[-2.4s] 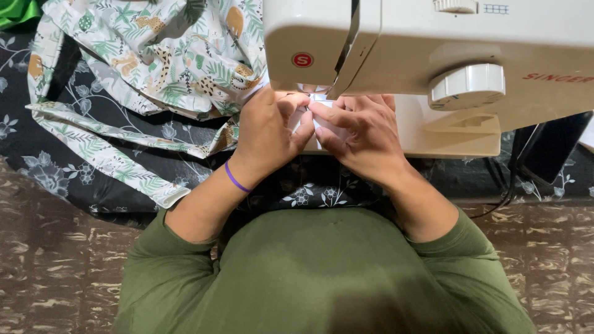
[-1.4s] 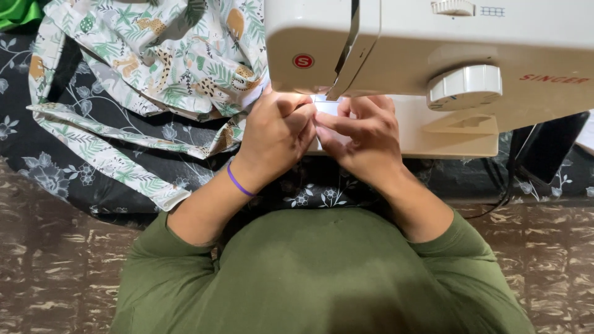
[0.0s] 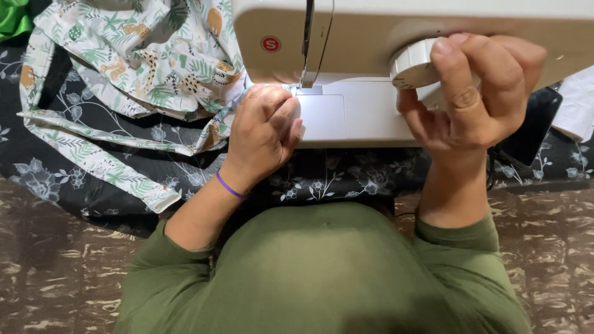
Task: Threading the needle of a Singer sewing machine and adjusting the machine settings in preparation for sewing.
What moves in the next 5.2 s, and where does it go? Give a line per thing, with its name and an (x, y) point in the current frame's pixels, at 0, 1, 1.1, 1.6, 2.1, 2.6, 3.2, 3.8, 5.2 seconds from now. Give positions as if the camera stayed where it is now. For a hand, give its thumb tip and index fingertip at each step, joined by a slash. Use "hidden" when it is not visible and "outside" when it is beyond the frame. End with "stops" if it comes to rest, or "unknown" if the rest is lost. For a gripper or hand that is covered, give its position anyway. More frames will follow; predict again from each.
white leaf-and-animal print garment with straps: (144, 59) (145, 64) (142, 64) (140, 62) (144, 61) (148, 65) (144, 66) (143, 69) (141, 72)
left hand: (297, 118)/(294, 104) (298, 118)/(290, 104) (298, 120)/(290, 105) (250, 97)/(263, 97) (301, 141)/(283, 90) (302, 149)/(286, 93) (303, 150)/(286, 91) (307, 155)/(284, 91) (265, 85)/(260, 84)
right hand: (403, 93)/(438, 44) (300, 128)/(293, 99) (297, 131)/(292, 100) (290, 152)/(294, 101) (287, 148)/(288, 100) (288, 148)/(289, 100) (286, 145)/(289, 99) (292, 148)/(292, 100) (290, 165)/(294, 103)

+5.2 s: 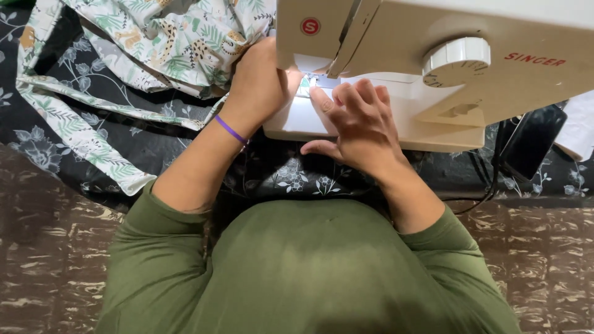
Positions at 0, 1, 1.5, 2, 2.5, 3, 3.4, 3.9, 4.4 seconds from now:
left hand: (287, 72)/(283, 70) (289, 73)/(299, 53) (293, 69)/(300, 52) (295, 69)/(300, 47) (286, 71)/(294, 72) (290, 74)/(291, 80) (299, 67)/(292, 73) (312, 94)/(311, 86) (284, 90)/(295, 90)
right hand: (304, 155)/(316, 93) (297, 148)/(315, 87) (300, 146)/(315, 85) (302, 150)/(315, 85) (305, 151)/(322, 85) (303, 147)/(320, 82) (295, 159)/(322, 85) (373, 74)/(372, 83) (375, 74)/(374, 82)

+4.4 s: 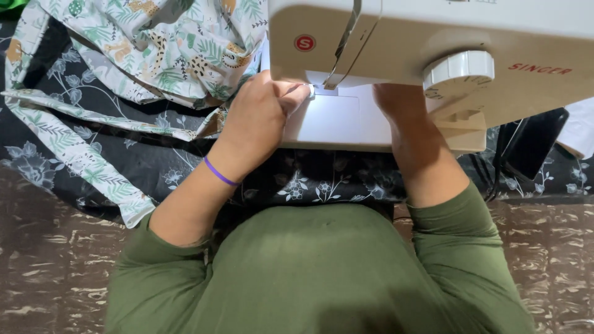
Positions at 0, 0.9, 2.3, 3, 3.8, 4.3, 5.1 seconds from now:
left hand: (280, 100)/(291, 100) (259, 95)/(288, 100) (300, 101)/(297, 108) (294, 94)/(289, 88) (286, 81)/(283, 76) (283, 82)/(288, 62) (278, 79)/(290, 70)
right hand: (374, 76)/(373, 84) (392, 123)/(389, 127) (313, 120)/(310, 102) (308, 118)/(313, 98) (305, 122)/(310, 94) (308, 122)/(314, 113) (309, 121)/(314, 114)

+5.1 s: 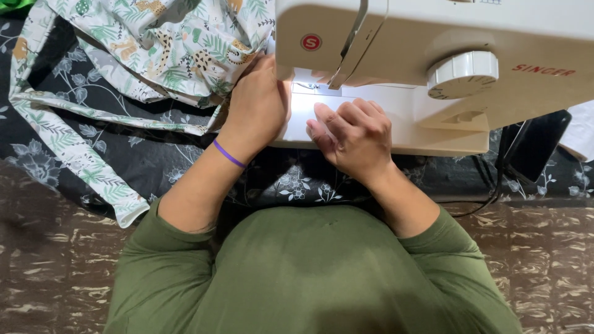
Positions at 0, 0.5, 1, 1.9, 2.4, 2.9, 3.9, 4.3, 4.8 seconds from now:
white leaf-and-animal print garment with straps: (163, 50) (163, 50) (162, 49) (164, 75) stops
white sewing thread: hidden hidden hidden hidden hidden hidden (336, 182) (329, 126) (318, 167)
left hand: (281, 78)/(292, 69) (286, 68)/(298, 66) (281, 71)/(292, 74) (297, 130)/(295, 114) unknown
right hand: (312, 119)/(317, 112) (312, 120)/(317, 113) (313, 119)/(318, 114) (324, 122)/(328, 115) (331, 116)/(332, 115) (329, 121)/(329, 121) (324, 213)/(309, 215) (477, 146)/(480, 135) (587, 83)/outside

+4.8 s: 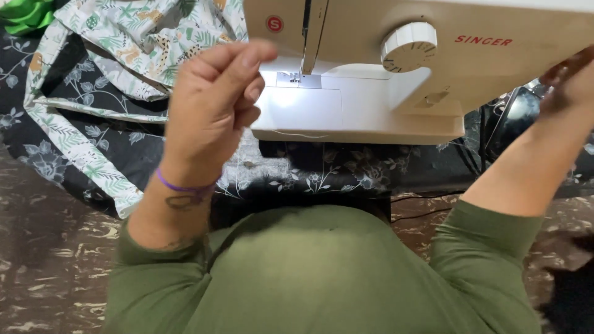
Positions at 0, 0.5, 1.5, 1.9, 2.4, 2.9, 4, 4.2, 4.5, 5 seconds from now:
white sewing thread: (292, 133) hidden hidden hidden hidden (311, 109) hidden hidden hidden (308, 118)
left hand: (257, 58)/(274, 53) outside (268, 5)/outside (252, 21)/(227, 3) outside/(200, 21) (289, 167)/(308, 148) (266, 76)/(269, 90) (281, 81)/(279, 96) (300, 97)/(278, 117) (287, 142)/(293, 141)
right hand: (560, 73)/(572, 53) (562, 40)/(562, 16) (585, 21)/outside (570, 67)/(592, 85) outside (356, 141)/(351, 123) (339, 80)/(350, 51) (334, 74)/(326, 46) (335, 65)/(336, 66) (307, 95)/(313, 91)

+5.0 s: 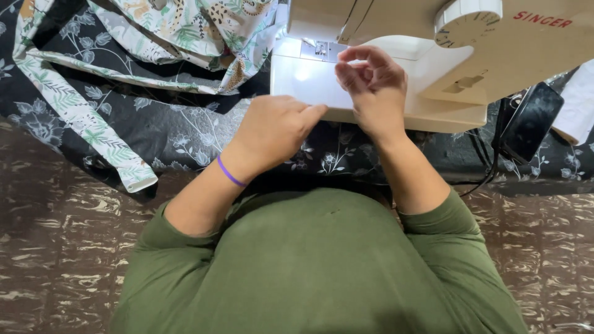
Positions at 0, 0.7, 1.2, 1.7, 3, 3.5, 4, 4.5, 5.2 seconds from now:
white sewing thread: (332, 91) (322, 121) (333, 130) (332, 124) hidden hidden hidden hidden hidden
left hand: (307, 116)/(313, 115) (300, 120)/(316, 112) (304, 119)/(317, 101) (330, 126)/(331, 126) (302, 45)/(285, 43) (310, 48)/(294, 42) stops
right hand: (334, 65)/(341, 61) (330, 125)/(330, 123) (338, 134)/(338, 132) (334, 129)/(333, 129) (341, 52)/(341, 72) (338, 53)/(340, 72) stops

